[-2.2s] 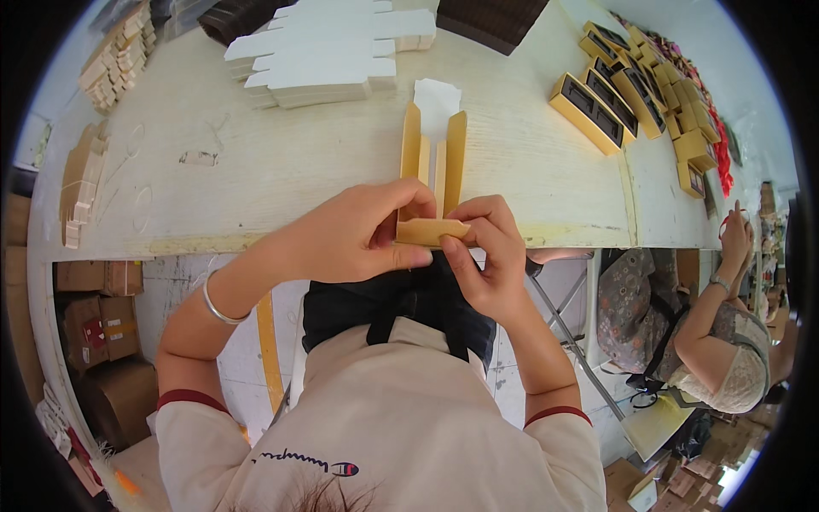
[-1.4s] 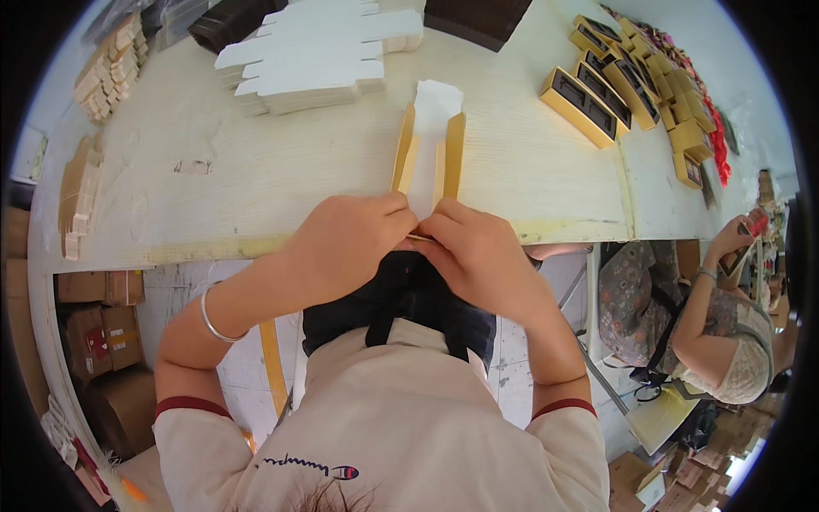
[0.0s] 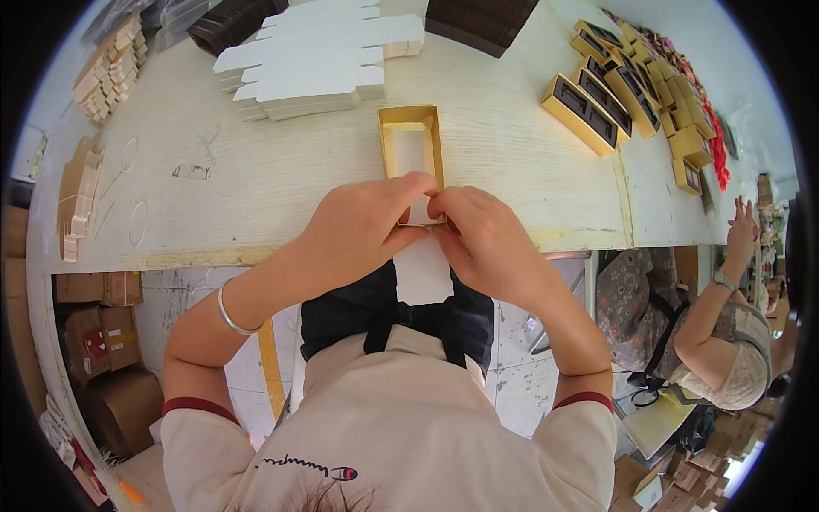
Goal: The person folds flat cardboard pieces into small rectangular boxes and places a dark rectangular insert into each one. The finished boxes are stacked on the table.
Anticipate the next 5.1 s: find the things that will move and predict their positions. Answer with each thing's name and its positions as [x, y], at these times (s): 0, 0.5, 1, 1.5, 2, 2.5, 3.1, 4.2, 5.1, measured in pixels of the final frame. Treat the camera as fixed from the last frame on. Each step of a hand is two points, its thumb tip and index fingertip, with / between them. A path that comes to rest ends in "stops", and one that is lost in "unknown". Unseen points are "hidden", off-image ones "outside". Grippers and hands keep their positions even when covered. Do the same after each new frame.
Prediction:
gold cardboard box: [413, 166] [408, 161] [410, 156] [404, 160] [426, 191] [436, 199] [441, 197] [421, 222] [409, 215]
dark plastic tray insert: hidden hidden hidden hidden outside outside outside [420, 209] [412, 199]
left hand: [422, 233]/[419, 211] [408, 228]/[406, 212] [403, 198]/[406, 169] [392, 240]/[399, 212] [380, 229]/[397, 161] [392, 240]/[387, 153] [392, 238]/[390, 154] [378, 239]/[404, 148] [405, 244]/[420, 165]
right hand: [443, 231]/[439, 222] [445, 251]/[426, 226] [427, 211]/[428, 186] [443, 224]/[430, 225] [541, 46]/[524, 12] outside outside [460, 259]/[453, 217] [439, 270]/[431, 213]

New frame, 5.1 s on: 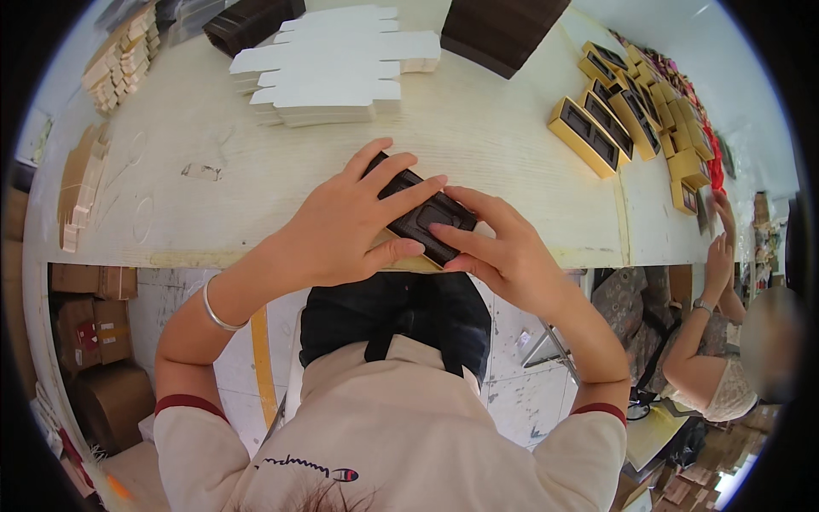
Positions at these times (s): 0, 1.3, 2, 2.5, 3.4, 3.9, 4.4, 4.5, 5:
gold cardboard box: [415, 228] [618, 124] stops
dark plastic tray insert: [420, 212] [625, 119] stops
gold cardboard box: hidden [334, 61] [432, 197] [436, 213] [461, 237] [437, 235] [437, 224] [437, 221] [446, 222]
left hand: [414, 257]/[433, 181] [132, 486]/[220, 443] [385, 281]/[402, 266] [412, 283]/[416, 258] [430, 242]/[433, 211] [428, 189]/[465, 175] [429, 195]/[442, 202] [435, 211]/[437, 212] [436, 259]/[435, 217]
right hand: [445, 283]/[441, 228] [375, 114]/[375, 77] [477, 276]/[481, 270] [468, 282]/[469, 261] [439, 313]/[430, 258] [461, 305]/[466, 266] [446, 275]/[449, 261] [448, 250]/[453, 242] [458, 267]/[452, 229]

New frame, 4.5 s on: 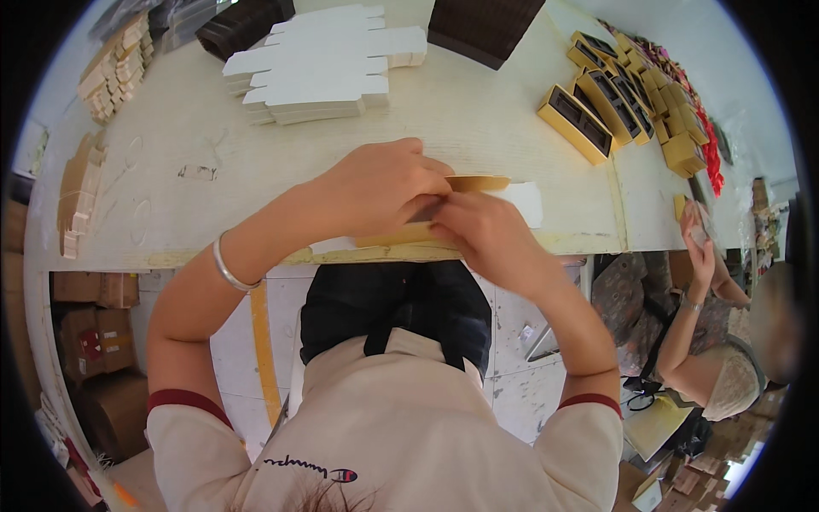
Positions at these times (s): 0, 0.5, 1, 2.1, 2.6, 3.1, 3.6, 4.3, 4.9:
gold cardboard box: [429, 211] [437, 212] [426, 214] [422, 179] [421, 178] [436, 184] [411, 207] [407, 193] [406, 189]
left hand: [427, 201]/[429, 202] [429, 249]/[426, 207] [381, 277]/[406, 239] [420, 238]/[420, 220] [416, 246]/[408, 238] [403, 268]/[390, 244] [403, 251]/[412, 227] [398, 267]/[399, 245] [403, 246]/[412, 243]
right hand: [441, 240]/[446, 232] [451, 256]/[443, 218] [435, 286]/[448, 248] [432, 241]/[449, 226] [428, 254]/[430, 240] [412, 272]/[411, 252] [435, 281]/[459, 259] [430, 252]/[442, 247] [463, 285]/[442, 247]

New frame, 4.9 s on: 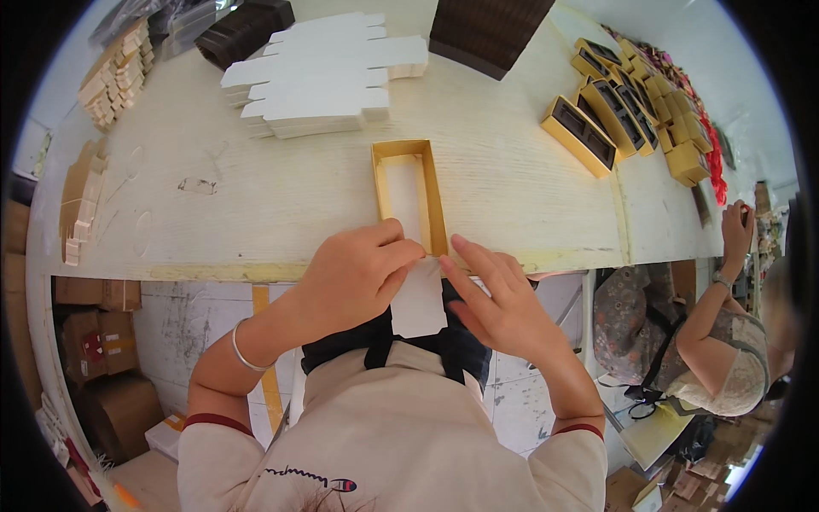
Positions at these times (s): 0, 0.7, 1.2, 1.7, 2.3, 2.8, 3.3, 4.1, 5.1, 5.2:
gold cardboard box: [408, 205] [404, 191] [404, 183] [416, 229] [428, 219] [415, 220] [431, 224] [412, 235] [410, 211] [411, 210]
dark plastic tray insert: hidden hidden hidden outside outside [484, 237] [459, 221] [426, 221] [417, 201] [418, 199]
left hand: [404, 262]/[413, 260] [399, 231]/[407, 206] [398, 252]/[401, 239] [380, 258]/[405, 184] [402, 258]/[404, 175] [407, 260]/[407, 168] [403, 256]/[411, 171] [397, 265]/[423, 180] [384, 255]/[422, 187] [375, 249]/[422, 189]
right hand: [464, 300]/[444, 264] [423, 249]/[424, 225] [423, 245]/[424, 240] [487, 232]/[456, 223] outside [531, 223]/[504, 223] [486, 203]/[473, 199] [482, 269]/[467, 208] [454, 252]/[450, 211] [453, 250]/[448, 210]

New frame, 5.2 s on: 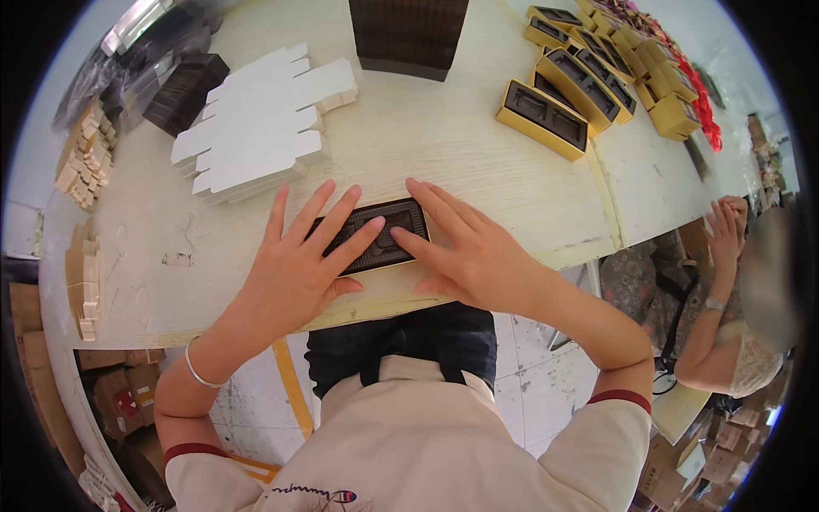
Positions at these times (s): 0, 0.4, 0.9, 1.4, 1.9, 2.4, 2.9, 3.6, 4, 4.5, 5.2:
gold cardboard box: [372, 243] [504, 152] [583, 70] [589, 65] stops
dark plastic tray insert: [372, 236] [506, 139] [585, 60] [596, 56] stops
gold cardboard box: [262, 119] [262, 119] [262, 119] [259, 119] [258, 115] [378, 270] [395, 238] [401, 267] [399, 266] [404, 257] [411, 260]
left hand: [346, 288]/[375, 223] [332, 397]/[340, 277] unknown
right hand: [420, 277]/[404, 240] [541, 196]/[545, 156] [557, 74]/[562, 44] [315, 176]/[298, 135] [300, 149]/[305, 138] [462, 315]/[459, 311] [441, 300]/[431, 288] [458, 313]/[439, 261] [444, 325]/[434, 303] [416, 278]/[422, 268] [420, 270]/[417, 256]

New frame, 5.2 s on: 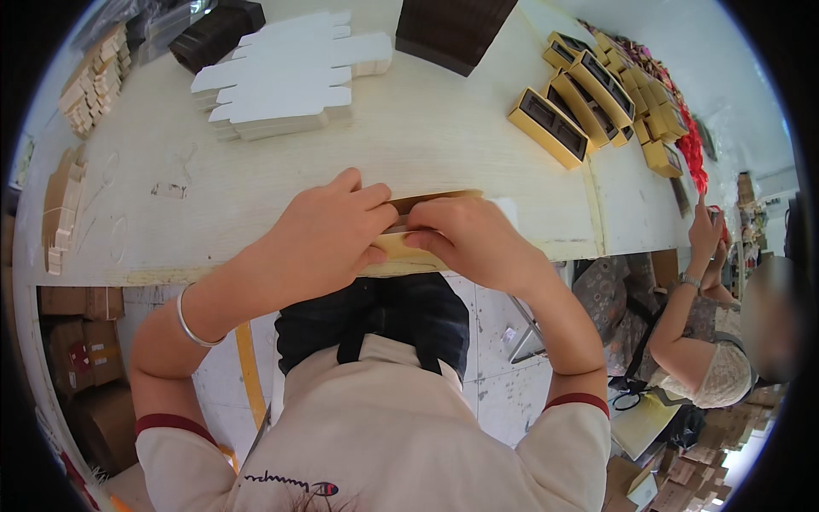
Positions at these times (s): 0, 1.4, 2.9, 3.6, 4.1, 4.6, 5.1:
gold cardboard box: [409, 230] [404, 207] [411, 206] [403, 222] [393, 209] [393, 209] [390, 202]
left hand: [376, 259]/[381, 229] [400, 267]/[395, 264] [349, 265]/[363, 252] [366, 286]/[389, 250] [391, 277]/[393, 256] [396, 280]/[387, 264] [391, 256]/[391, 220]
right hand: [418, 240]/[418, 226] [424, 286]/[408, 233] [463, 233]/[453, 200] [440, 291]/[428, 263] [406, 270]/[410, 253] [436, 299]/[411, 270] [407, 260]/[407, 237]

